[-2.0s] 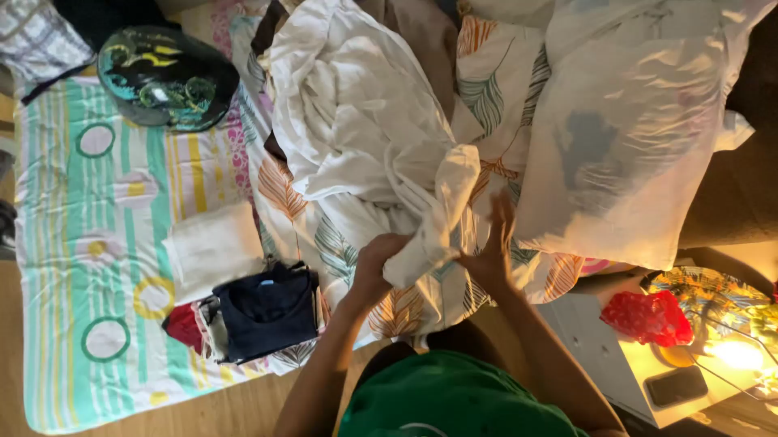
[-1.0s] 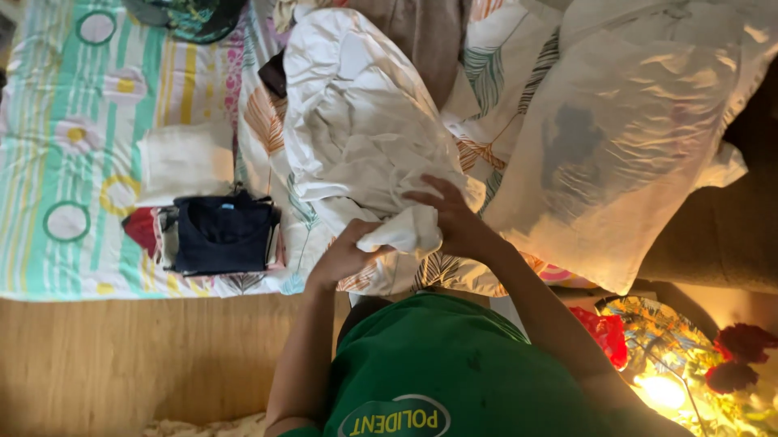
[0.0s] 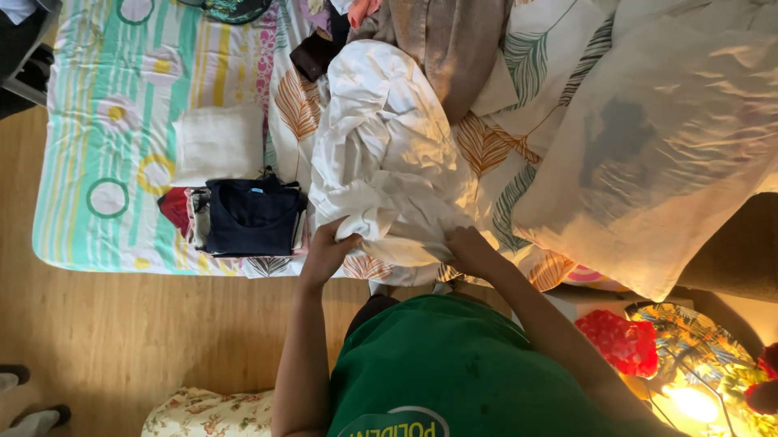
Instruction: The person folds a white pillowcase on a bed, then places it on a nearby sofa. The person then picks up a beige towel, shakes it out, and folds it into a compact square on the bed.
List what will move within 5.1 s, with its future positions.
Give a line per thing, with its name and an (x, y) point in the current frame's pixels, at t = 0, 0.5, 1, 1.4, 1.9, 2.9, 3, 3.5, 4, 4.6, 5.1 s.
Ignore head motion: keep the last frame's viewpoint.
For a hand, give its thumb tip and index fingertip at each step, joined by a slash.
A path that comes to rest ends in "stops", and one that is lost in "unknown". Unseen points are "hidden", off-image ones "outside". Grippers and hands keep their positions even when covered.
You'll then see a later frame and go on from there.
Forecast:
white pillowcase: (387, 158) (388, 150) (391, 145) (372, 155) (377, 146) (396, 151) (397, 151) (401, 151) (396, 142) (394, 140) (399, 149)
left hand: (360, 238)/(361, 219) (360, 229)/(366, 207) (343, 196)/(340, 179) (245, 177)/(255, 177) (443, 229)/(421, 161) (381, 192)/(388, 212) (380, 192)/(386, 214) (364, 176)/(370, 199) (422, 211)/(413, 202) (427, 228)/(411, 192) (351, 212)/(344, 195)
right hand: (445, 260)/(451, 252) (453, 246)/(450, 222) (461, 231)/(456, 211) (478, 188)/(487, 178) (465, 199)/(456, 176) (448, 215)/(447, 208) (447, 217)/(446, 208) (444, 224)/(445, 217) (440, 211)/(432, 200) (423, 227)/(430, 207) (497, 183)/(499, 170)

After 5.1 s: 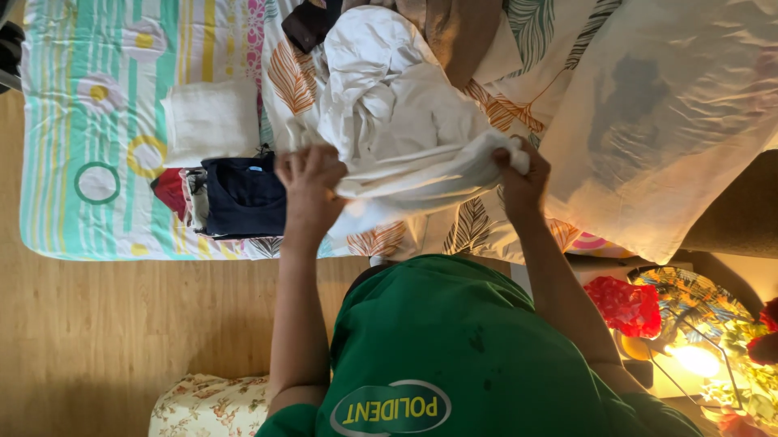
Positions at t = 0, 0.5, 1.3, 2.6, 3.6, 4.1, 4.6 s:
white pillowcase: (399, 127) (430, 154) (427, 146) (415, 137) (406, 133) (401, 126) (404, 125)
left hand: (351, 193)/(343, 175) (378, 246)/(349, 225) (362, 172)/(356, 156) (403, 126)/(388, 105) (392, 76)/(371, 91) (374, 85)/(362, 78) (340, 90)/(329, 95)
right hand: (499, 161)/(501, 146) (552, 214)/(554, 196) (509, 162)/(511, 158) (411, 122)/(420, 102) (427, 86)/(435, 97) (431, 87)/(434, 89) (453, 80)/(456, 78)

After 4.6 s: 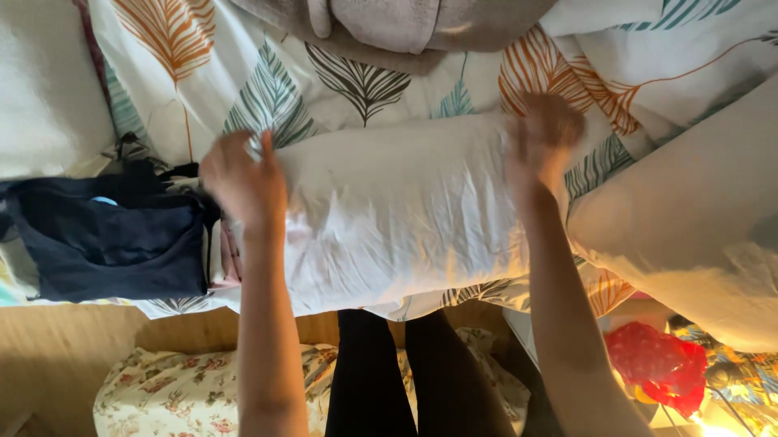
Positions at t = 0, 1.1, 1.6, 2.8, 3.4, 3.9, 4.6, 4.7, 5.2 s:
white pillowcase: (407, 209) (413, 194) (410, 178) (465, 178) (467, 177) (455, 185) (440, 174) (444, 173) (482, 211)
left hand: (278, 139)/(259, 138) (290, 185)/(305, 183) (300, 207)/(291, 197) (460, 269)/(447, 228) (456, 225)/(456, 175) (411, 241)/(407, 190) (490, 264)/(494, 207) (481, 242)/(483, 186) (493, 197)/(523, 105)
right hand: (506, 120)/(511, 107) (550, 155)/(511, 156) (528, 184)/(517, 188) (517, 205)/(529, 183) (563, 212)/(585, 200) (492, 205)/(513, 179) (514, 176)/(494, 171) (531, 175)/(508, 172) (509, 184)/(511, 182)

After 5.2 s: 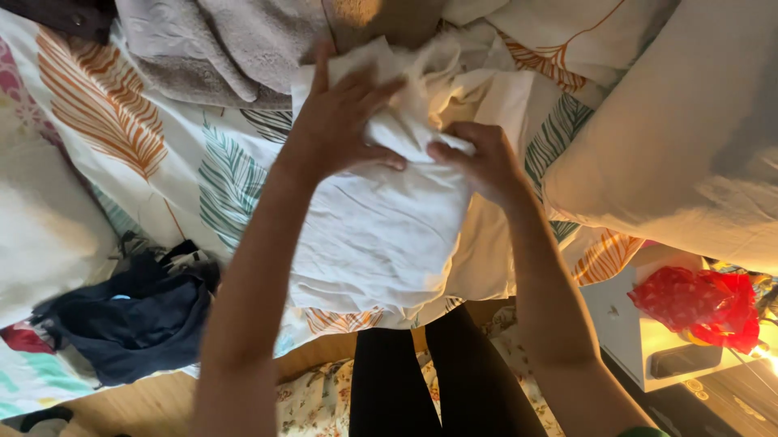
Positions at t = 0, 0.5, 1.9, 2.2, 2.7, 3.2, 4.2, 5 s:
white pillowcase: (407, 182) (402, 208) (321, 261) (281, 223) (308, 220) (300, 214) (311, 214) (300, 260)
left hand: (406, 166)/(406, 64) (386, 132)/(347, 142) (179, 346)/(136, 322) (164, 300)/(70, 309) (175, 321)/(161, 306) (241, 303)/(181, 298) (309, 344)/(275, 310) (208, 407)/(222, 373)
right hand: (433, 146)/(439, 143) (431, 129)/(450, 99) (300, 391)/(276, 334) (447, 256)/(515, 222) (524, 225)/(542, 237) (381, 208)/(411, 176) (430, 306)/(396, 280) (468, 349)/(446, 331)

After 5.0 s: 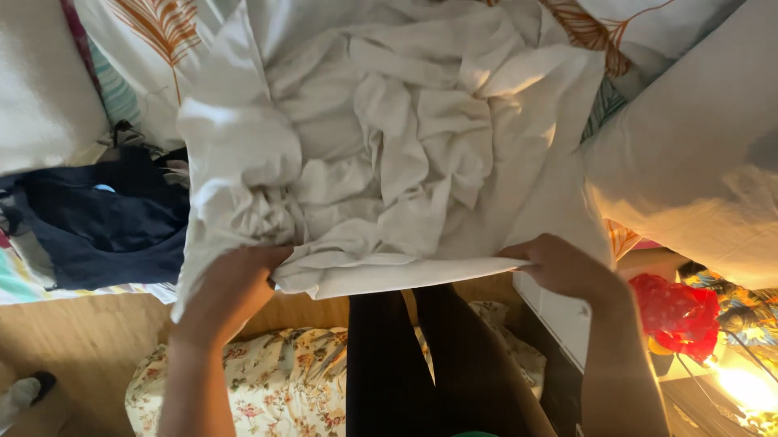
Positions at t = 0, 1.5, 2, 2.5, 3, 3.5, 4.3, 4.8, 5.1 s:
white pillowcase: (389, 158) (414, 100) (410, 108) (442, 122) (430, 118) (448, 120) (466, 125) (483, 113) (478, 116)
left hand: (279, 268)/(292, 247) (235, 109)/(204, 115) (211, 99)/(154, 95) (207, 89)/(215, 91) (202, 80)/(195, 91) (340, 92)/(324, 101) (378, 104)/(372, 105) (367, 88)/(355, 80) (355, 97)/(335, 70)
right hand: (517, 273)/(496, 258) (465, 101)/(488, 65) (429, 82)/(434, 42) (349, 84)/(374, 90) (390, 66)/(392, 32) (391, 81)/(412, 92) (556, 84)/(556, 70) (553, 66)/(568, 31) (563, 80)/(573, 46)

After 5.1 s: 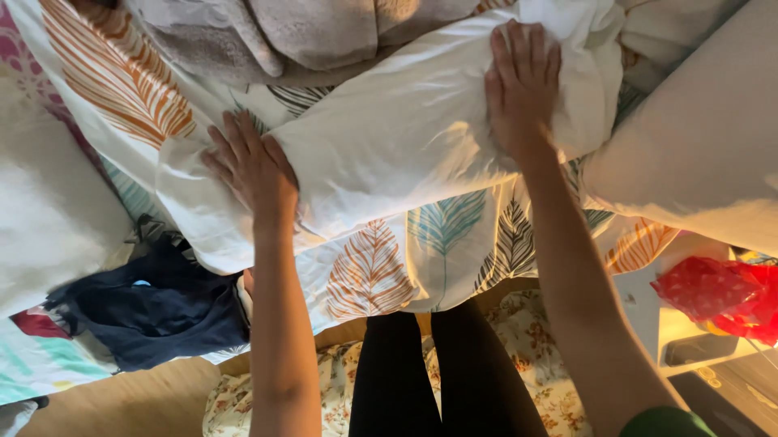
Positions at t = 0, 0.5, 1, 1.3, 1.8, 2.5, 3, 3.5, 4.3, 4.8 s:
white pillowcase: (401, 131) (375, 142) (353, 137) (319, 122) (299, 153) (461, 191) (380, 182) (377, 240) (418, 155) (397, 127)
left hand: (269, 137)/(242, 112) (309, 141)/(265, 112) (197, 175)/(145, 166) (182, 156)/(110, 127) (223, 129)/(246, 134) (270, 302)/(271, 208) (322, 295)/(321, 258) (303, 300)/(304, 262) (331, 95)/(328, 59) (378, 139)/(355, 90)
right hand: (486, 76)/(490, 37) (385, 150)/(389, 108) (368, 145)/(368, 101) (345, 194)/(399, 190) (289, 202)/(318, 181) (459, 312)/(477, 289) (374, 319)/(395, 286) (418, 352)/(421, 304) (489, 195)/(517, 133) (409, 138)/(441, 97)

